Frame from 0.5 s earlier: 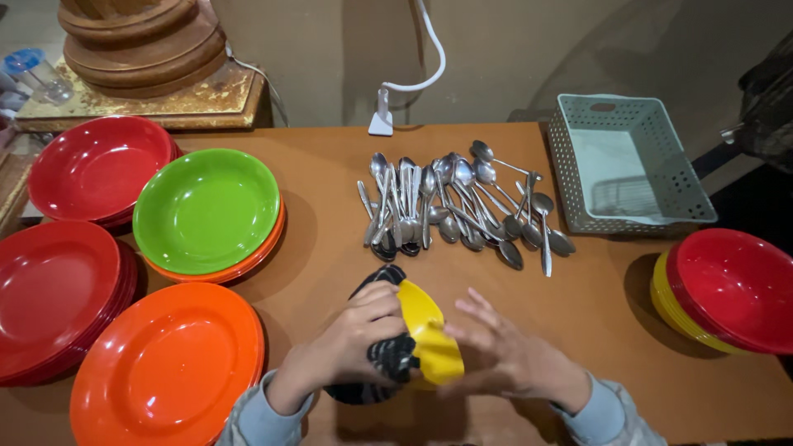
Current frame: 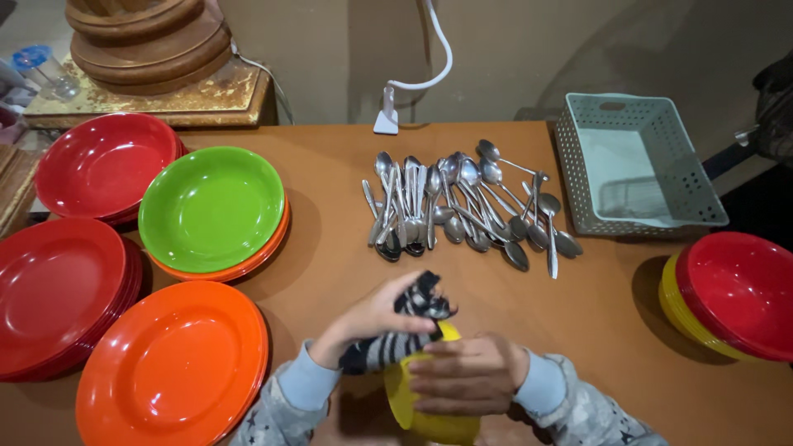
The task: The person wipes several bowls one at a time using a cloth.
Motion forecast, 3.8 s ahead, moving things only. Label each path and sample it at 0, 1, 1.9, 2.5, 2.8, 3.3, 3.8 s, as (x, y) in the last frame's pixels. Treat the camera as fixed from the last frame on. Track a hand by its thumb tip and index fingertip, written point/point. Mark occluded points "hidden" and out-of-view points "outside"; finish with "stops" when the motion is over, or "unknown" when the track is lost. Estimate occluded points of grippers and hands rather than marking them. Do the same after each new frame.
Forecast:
small yellow bowl: (431, 390) (452, 307) (748, 276) (746, 278) (741, 277) stops
black checkered cloth: (399, 325) (403, 335) (366, 284) stops
left hand: (431, 327)/(436, 290) (414, 334)/(409, 294) (652, 291)/(674, 230) (686, 269)/(717, 230) (685, 272)/(703, 219) (704, 242)/(703, 209) (464, 294)/(455, 256)
right hand: (448, 398)/(420, 402) (448, 348)/(421, 340) (792, 314)/outside (789, 318)/outside (786, 312)/outside (754, 277)/outside (531, 247)/(562, 198)

